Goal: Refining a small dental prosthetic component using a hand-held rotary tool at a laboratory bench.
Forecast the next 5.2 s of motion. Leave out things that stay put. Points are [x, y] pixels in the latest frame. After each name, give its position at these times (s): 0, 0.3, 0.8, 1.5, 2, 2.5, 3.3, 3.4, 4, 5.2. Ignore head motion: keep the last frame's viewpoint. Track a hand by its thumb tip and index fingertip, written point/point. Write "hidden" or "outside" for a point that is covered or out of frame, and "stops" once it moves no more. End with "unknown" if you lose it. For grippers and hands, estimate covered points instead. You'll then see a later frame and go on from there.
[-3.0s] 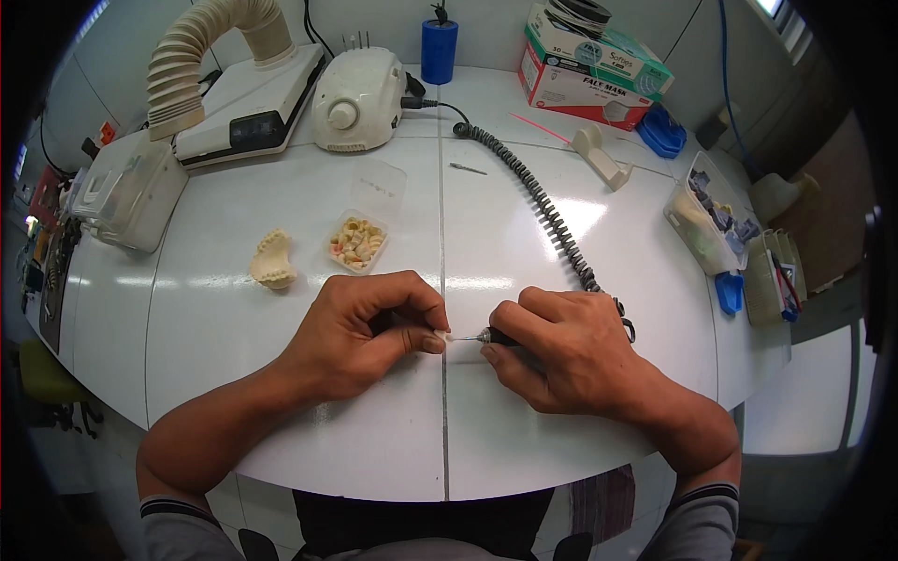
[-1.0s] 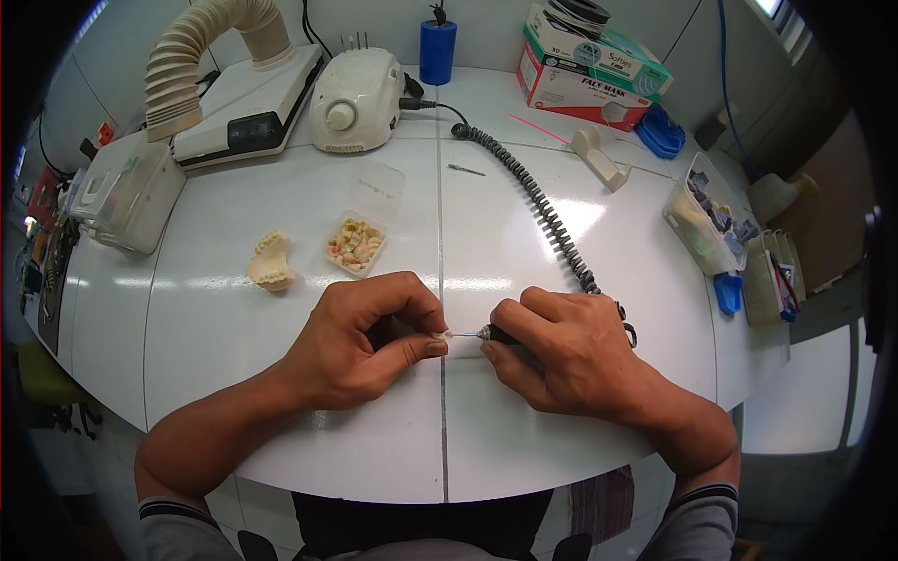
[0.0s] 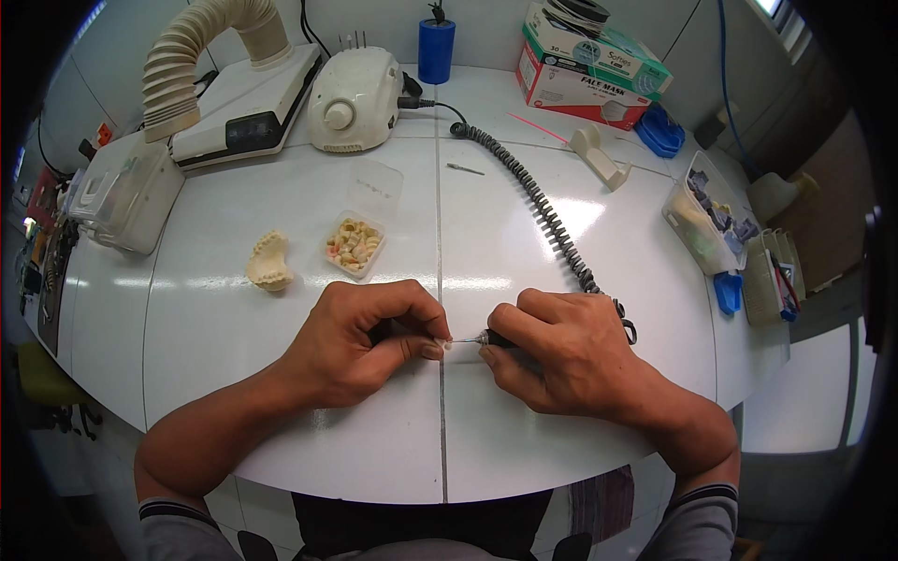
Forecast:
small white dental crown: [443, 344] [444, 346] [444, 346] [444, 346] [438, 332] [435, 334] [419, 335] [418, 335] [419, 334] [425, 338]

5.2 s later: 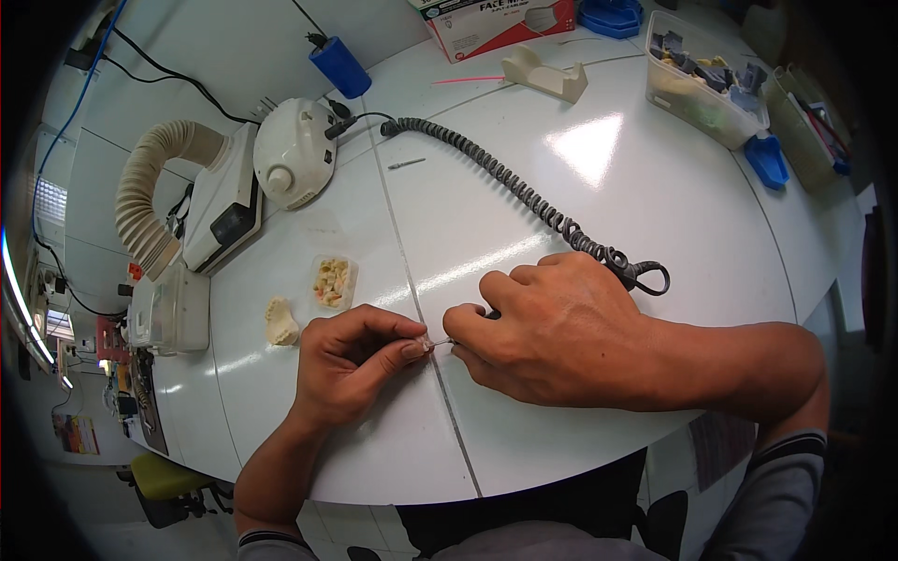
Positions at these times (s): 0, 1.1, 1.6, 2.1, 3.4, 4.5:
small white dental crown: [425, 342] [434, 342] [416, 318] [417, 317] [432, 329] [440, 328]
black rotary handpiece with coiled cord: [490, 316] [464, 335] [492, 297] [495, 299] [481, 316] [482, 322]
left hand: [412, 347]/[417, 332] [418, 345]/[425, 330] [407, 325]/[406, 310] [410, 325]/[409, 312] [423, 341]/[429, 326] [436, 344]/[443, 319]
right hand: [476, 343]/[493, 323] [480, 346]/[502, 328] [487, 313]/[506, 291] [490, 317]/[508, 294] [482, 333]/[500, 307] [482, 336]/[500, 313]

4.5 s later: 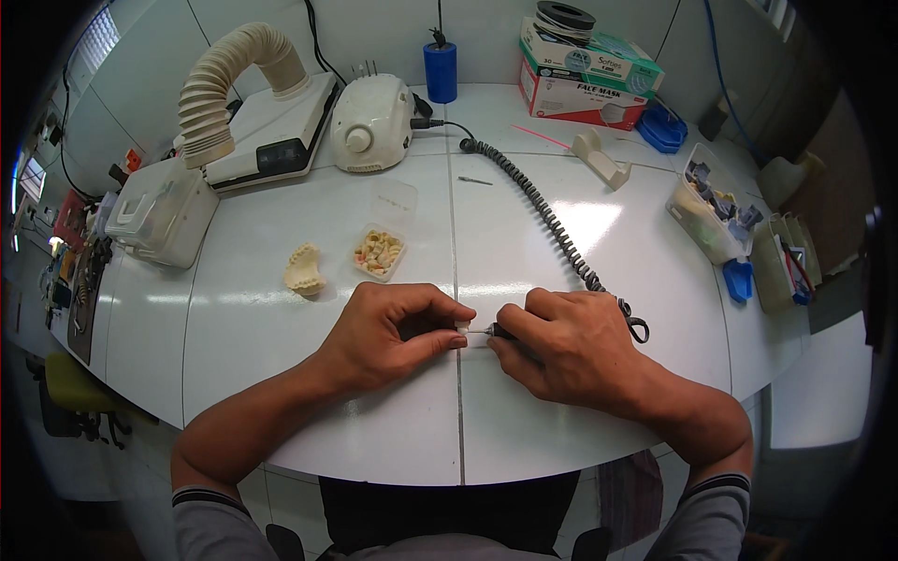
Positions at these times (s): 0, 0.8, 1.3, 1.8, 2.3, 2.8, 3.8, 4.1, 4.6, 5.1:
small white dental crown: [462, 327] [462, 329] [461, 327] [444, 314] [437, 328] [446, 336] [455, 336] stops
left hand: [454, 339]/[467, 320] [453, 341]/[464, 322] [453, 340]/[463, 321] [442, 328]/[440, 307] [433, 337]/[430, 322] [435, 342]/[438, 338] [448, 354]/[454, 329] stops

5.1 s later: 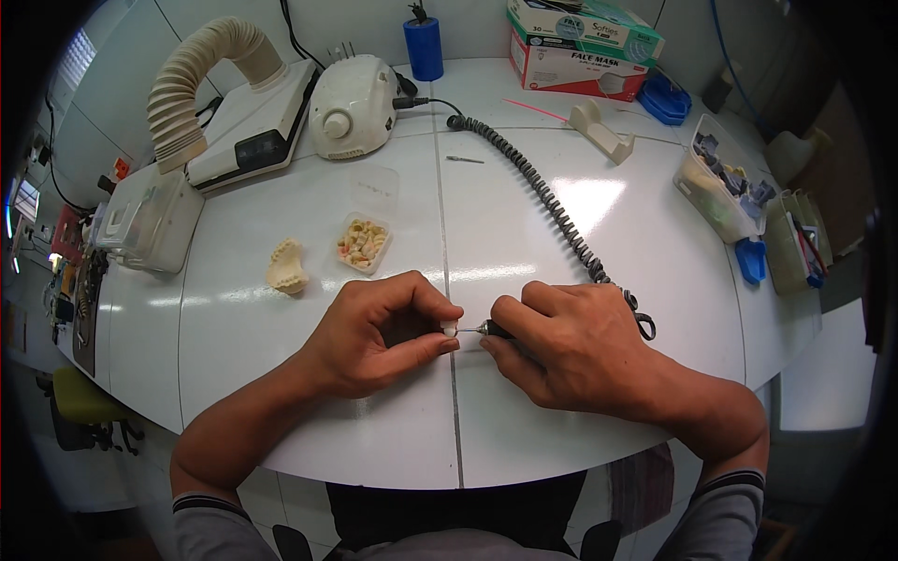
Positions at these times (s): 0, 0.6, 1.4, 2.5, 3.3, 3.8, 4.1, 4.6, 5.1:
small white dental crown: [449, 328] [446, 328] [435, 312] [444, 324] stops
left hand: [439, 345]/[449, 321] [438, 338]/[446, 319] [429, 320]/[433, 299] [440, 338]/[445, 313] stops

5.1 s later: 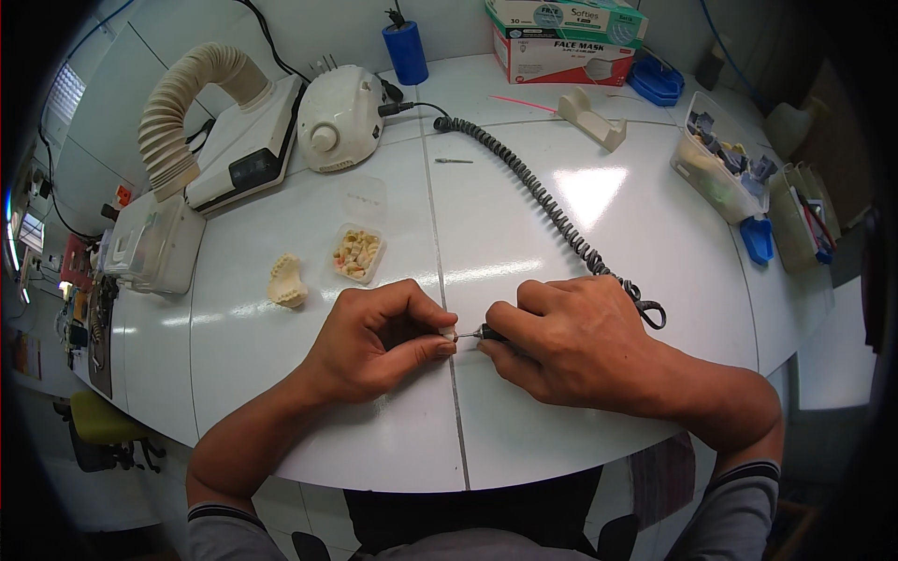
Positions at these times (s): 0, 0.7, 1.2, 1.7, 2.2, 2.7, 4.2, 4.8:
small white dental crown: [448, 332] [449, 333] [449, 332] [449, 333] [449, 335] [446, 333] [411, 317] [426, 323]

